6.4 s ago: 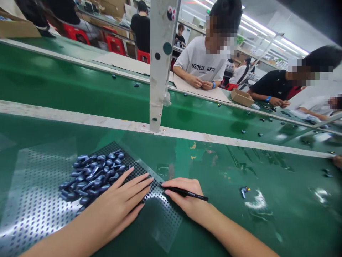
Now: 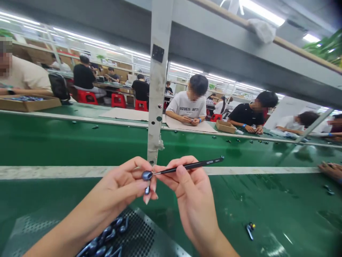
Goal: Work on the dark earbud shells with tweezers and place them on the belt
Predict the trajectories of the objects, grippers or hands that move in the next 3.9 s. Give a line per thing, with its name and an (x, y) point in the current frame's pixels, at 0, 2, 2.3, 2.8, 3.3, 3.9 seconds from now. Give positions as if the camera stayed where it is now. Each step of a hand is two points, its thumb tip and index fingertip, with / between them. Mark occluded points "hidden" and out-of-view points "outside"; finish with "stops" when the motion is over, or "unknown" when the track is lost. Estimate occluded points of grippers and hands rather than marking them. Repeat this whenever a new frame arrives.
black tweezers: (190, 166) (272, 186) (282, 191) (199, 165) (153, 164) (170, 163)
dark blue earbud shell: hidden (209, 154) (210, 156) (147, 182) (85, 177) (111, 171)
left hand: (154, 182)/(153, 176) (214, 155)/(212, 152) (215, 158)/(210, 158) (148, 185)/(152, 182) (77, 173)/(106, 182) (120, 158)/(131, 166)
right hand: (177, 161)/(176, 168) (265, 175)/(260, 180) (274, 178)/(270, 178) (203, 160)/(193, 164) (140, 160)/(139, 156) (154, 160)/(154, 165)

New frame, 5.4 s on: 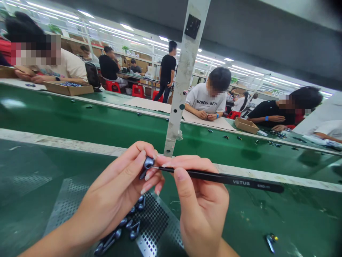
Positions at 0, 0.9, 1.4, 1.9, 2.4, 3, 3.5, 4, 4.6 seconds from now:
black tweezers: (219, 178) (218, 177) (223, 184) (202, 213) (174, 214) (194, 214) (195, 216) (206, 216) (264, 219)
left hand: (155, 153)/(160, 161) (149, 155)/(157, 162) (155, 156)/(158, 161) (148, 154)/(153, 159) (149, 154)/(150, 158) (146, 154)/(152, 160) (150, 156)/(151, 161) (150, 156)/(152, 161) (132, 177)/(132, 177)
right hand: (176, 166)/(170, 167) (177, 166)/(169, 167) (172, 172)/(169, 170) (166, 186)/(152, 187) (157, 189)/(145, 184) (170, 190)/(157, 189) (166, 189)/(153, 189) (174, 186)/(162, 183) (205, 177)/(204, 171)

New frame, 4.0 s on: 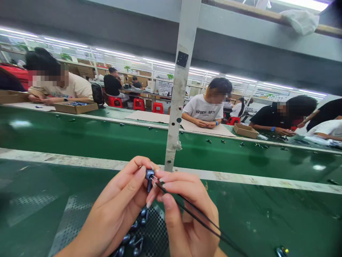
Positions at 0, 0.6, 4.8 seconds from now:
black tweezers: (197, 216) (241, 214) (199, 166)
left hand: (152, 168)/(153, 172) (136, 189)/(135, 190) (28, 167)/(21, 158)
right hand: (172, 192)/(161, 189) (198, 184)/(194, 177) (192, 163)/(195, 160)

